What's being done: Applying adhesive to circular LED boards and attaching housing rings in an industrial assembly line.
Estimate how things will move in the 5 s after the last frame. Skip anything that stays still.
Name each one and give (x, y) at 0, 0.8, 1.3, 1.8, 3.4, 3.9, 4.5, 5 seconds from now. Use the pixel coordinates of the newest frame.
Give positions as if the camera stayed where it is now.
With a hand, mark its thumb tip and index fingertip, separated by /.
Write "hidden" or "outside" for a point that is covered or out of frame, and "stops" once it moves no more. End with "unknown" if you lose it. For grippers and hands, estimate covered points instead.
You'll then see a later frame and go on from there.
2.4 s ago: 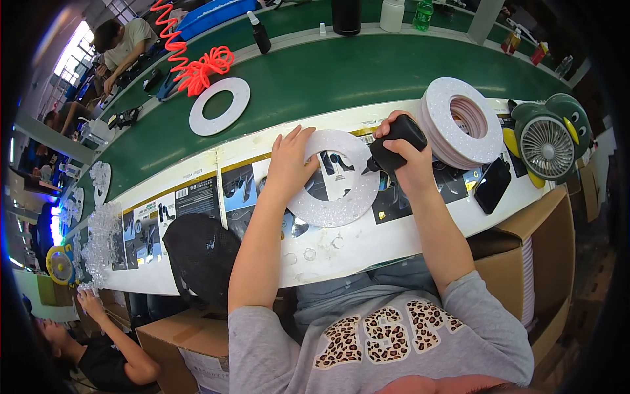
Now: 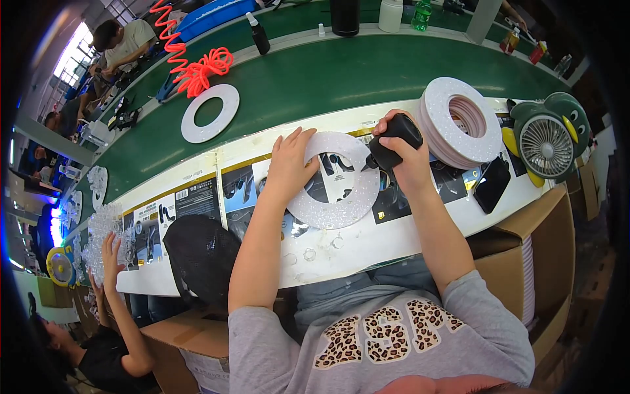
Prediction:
white glittery ring: hidden (325, 176) (325, 176) (324, 176) (321, 176) (322, 177) (328, 182) (341, 196)

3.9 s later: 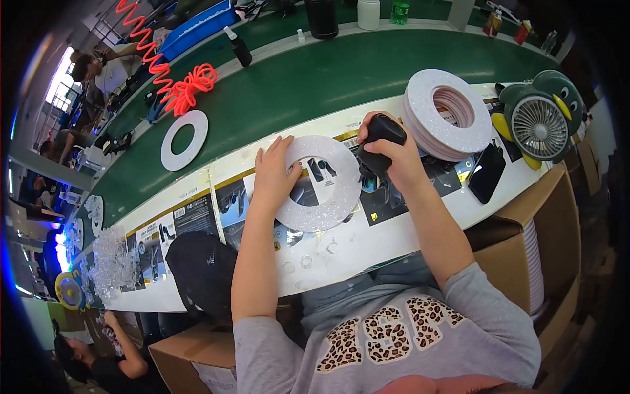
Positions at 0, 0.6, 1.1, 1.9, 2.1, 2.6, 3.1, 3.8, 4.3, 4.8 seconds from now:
white glittery ring: (313, 183) (320, 188) (333, 201) (334, 201) (333, 201) (330, 198) (330, 198) (331, 198) (330, 198) hidden
left hand: (296, 164)/(291, 139) (304, 168)/(300, 142) (325, 179)/(325, 148) (324, 179)/(324, 148) (323, 178)/(322, 147) (318, 175)/(317, 147) stops
right hand: (371, 150)/(365, 125) (380, 144)/(379, 117) (370, 145)/(371, 120) (363, 148)/(363, 123) (369, 146)/(370, 120) unknown

